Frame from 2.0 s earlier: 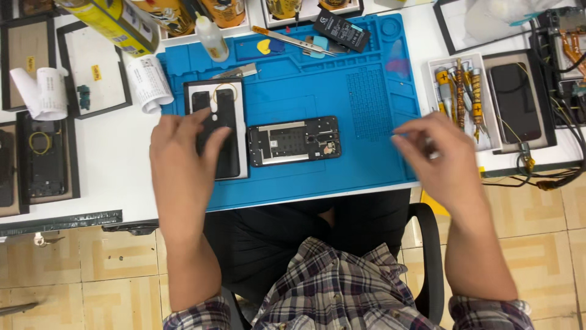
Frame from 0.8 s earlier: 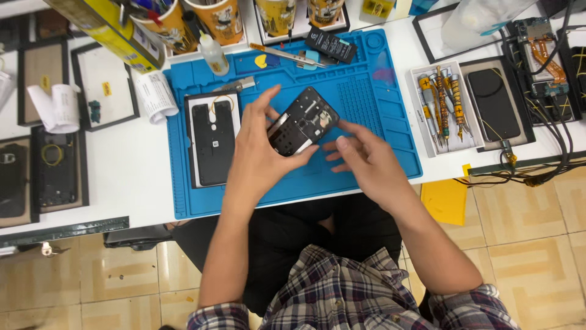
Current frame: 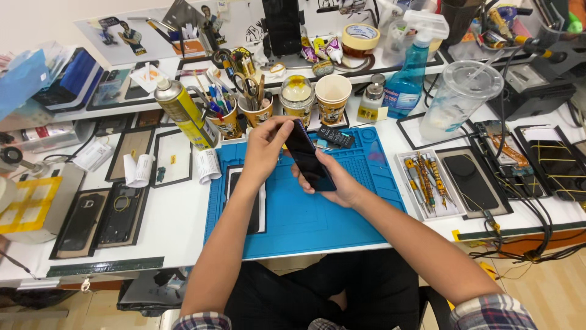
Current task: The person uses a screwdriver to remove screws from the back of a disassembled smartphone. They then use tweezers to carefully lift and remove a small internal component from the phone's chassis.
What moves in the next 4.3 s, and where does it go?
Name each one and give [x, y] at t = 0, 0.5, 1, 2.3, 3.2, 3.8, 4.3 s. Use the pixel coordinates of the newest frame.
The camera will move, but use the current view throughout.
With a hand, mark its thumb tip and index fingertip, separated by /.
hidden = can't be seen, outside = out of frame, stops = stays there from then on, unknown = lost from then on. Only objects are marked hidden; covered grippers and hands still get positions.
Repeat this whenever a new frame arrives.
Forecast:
opened black smartphone chassis: [308, 158] [304, 166] [306, 167] [312, 155] [314, 173] stops
left hand: [294, 127]/[300, 124] [289, 136]/[294, 131] [291, 138]/[295, 132] [298, 148]/[295, 134] [314, 173]/[313, 148] stops
right hand: [316, 151]/[287, 157] [319, 161]/[283, 170] [321, 163]/[285, 174] [311, 163]/[321, 142] [325, 148]/[323, 149] [327, 151]/[324, 150] [324, 148]/[332, 138]

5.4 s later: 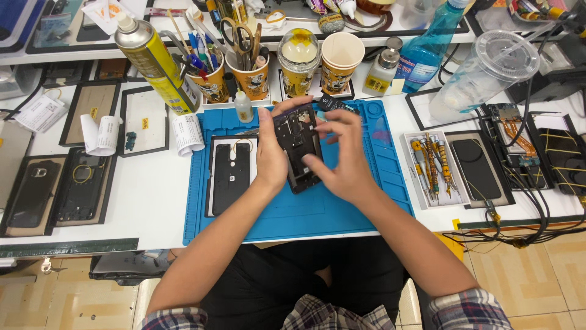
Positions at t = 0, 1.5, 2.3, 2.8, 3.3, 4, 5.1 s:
opened black smartphone chassis: [300, 148] [316, 164] [317, 167] [316, 166] [316, 167] [315, 168] [318, 179]
left hand: [257, 116]/[307, 102] [292, 127]/[336, 125] [293, 127]/[333, 123] [287, 125]/[332, 124] [293, 128]/[331, 125] [289, 118]/[335, 127] [307, 150]/[310, 142]
right hand: [305, 156]/[321, 137] [334, 138]/[331, 138] [329, 135]/[325, 136] [333, 136]/[327, 136] [330, 136]/[326, 137] [343, 134]/[337, 132] [448, 174]/[450, 159]

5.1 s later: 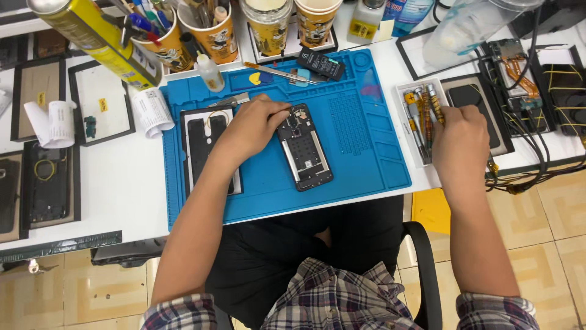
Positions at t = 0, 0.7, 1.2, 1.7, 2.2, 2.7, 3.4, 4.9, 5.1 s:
orange patterned precision screwdriver: [437, 108] [325, 96] [325, 92] [325, 92] [321, 93] [326, 92] [340, 100] [300, 133] [292, 137]
small translucent dropper bottle: [210, 73] [210, 73] [210, 73] [210, 73] [244, 80] [252, 73] [407, 59] [396, 60] [396, 60]
left hand: [287, 117]/[291, 107] [282, 126]/[291, 110] [311, 127]/[308, 117] [228, 104]/[229, 99] [228, 105]/[234, 100] [248, 95]/[247, 73] [396, 75]/[391, 61] [288, 195]/[208, 180] [272, 178]/[224, 144]
right hand: [443, 128]/[445, 111] [322, 109]/[337, 59] [318, 107]/[339, 57] [320, 107]/[346, 57] [318, 109]/[336, 63] [316, 115]/[332, 66] [319, 113]/[335, 68] [295, 149]/[306, 130] [293, 146]/[292, 129]

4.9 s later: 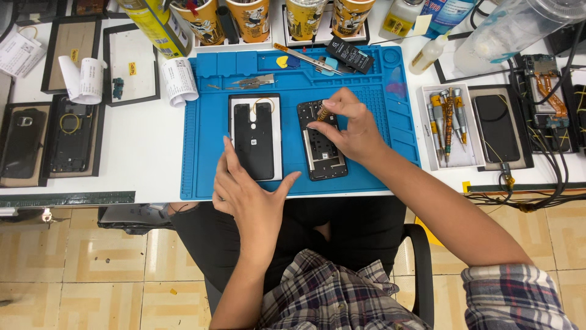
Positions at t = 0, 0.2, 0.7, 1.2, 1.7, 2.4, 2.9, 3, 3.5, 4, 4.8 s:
orange patterned precision screwdriver: [323, 113] [315, 113] [317, 124] [318, 123] [319, 112] [328, 96] [319, 98] [319, 99] [308, 108] [308, 115] [311, 118]
left hand: [301, 175]/[226, 148] [290, 153]/[248, 112] [306, 91]/[338, 77] [282, 95]/[322, 64] [295, 94]/[326, 70] [314, 138]/[312, 133] [269, 149]/[265, 138] [274, 142]/[268, 133] [289, 114]/[292, 100] [317, 129]/[328, 84] [272, 78]/[300, 77]
right hand: [313, 132]/[329, 111] [313, 127]/[316, 108] [323, 119]/[320, 111] [327, 116]/[319, 107] [319, 120]/[318, 103] [328, 106]/[349, 66] [317, 116]/[328, 81] [317, 116]/[327, 83] [305, 123]/[307, 97] [311, 125]/[299, 106] [322, 123]/[312, 101]

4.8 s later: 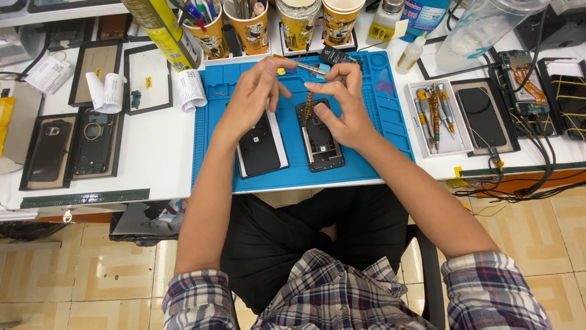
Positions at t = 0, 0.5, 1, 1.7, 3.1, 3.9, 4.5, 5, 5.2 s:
orange patterned precision screwdriver: [309, 105] [306, 108] [306, 105] [318, 79] [304, 89] stops
left hand: [273, 68]/[297, 71] [289, 80]/[314, 77] [288, 78]/[294, 82] [277, 131]/[276, 127] [284, 58]/[284, 53] [306, 89]/[318, 62] [285, 62]/[311, 56] [284, 60]/[308, 56] [283, 58]/[293, 62]
right hand: [318, 107]/[308, 90] [311, 112]/[302, 94] [304, 121]/[301, 89] [317, 93]/[332, 57] [299, 105]/[301, 76] [319, 83]/[304, 76] [316, 87]/[303, 76] [304, 100]/[301, 77] [306, 104]/[305, 73]

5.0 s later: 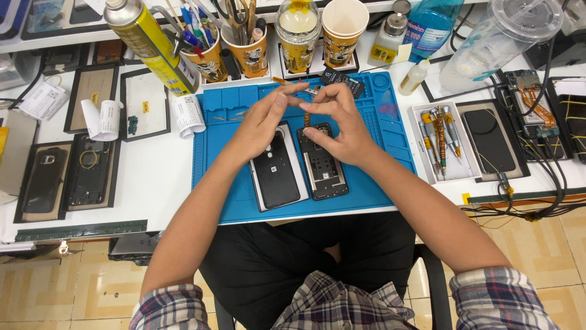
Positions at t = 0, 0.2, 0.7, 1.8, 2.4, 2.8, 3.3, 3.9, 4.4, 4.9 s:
orange patterned precision screwdriver: [307, 120] [307, 117] [321, 101] [294, 130] [299, 123] [299, 125] [300, 123] [309, 110] [309, 107] [305, 115]
left hand: [283, 95]/[308, 87] [282, 90]/[293, 91] [297, 151]/[294, 147] [297, 146]/[304, 103] [271, 92]/[292, 103] [272, 95]/[301, 81] [281, 98]/[301, 84] [296, 152]/[296, 137] [286, 167]/[287, 156] [288, 123]/[292, 108]
right hand: [304, 132]/[301, 110] [306, 132]/[305, 103] [315, 118]/[330, 83] [297, 137]/[287, 124] [311, 127]/[297, 110] [308, 131]/[296, 112] [305, 128]/[296, 113] [308, 123]/[317, 91] [310, 120]/[316, 87] [304, 127]/[305, 102]

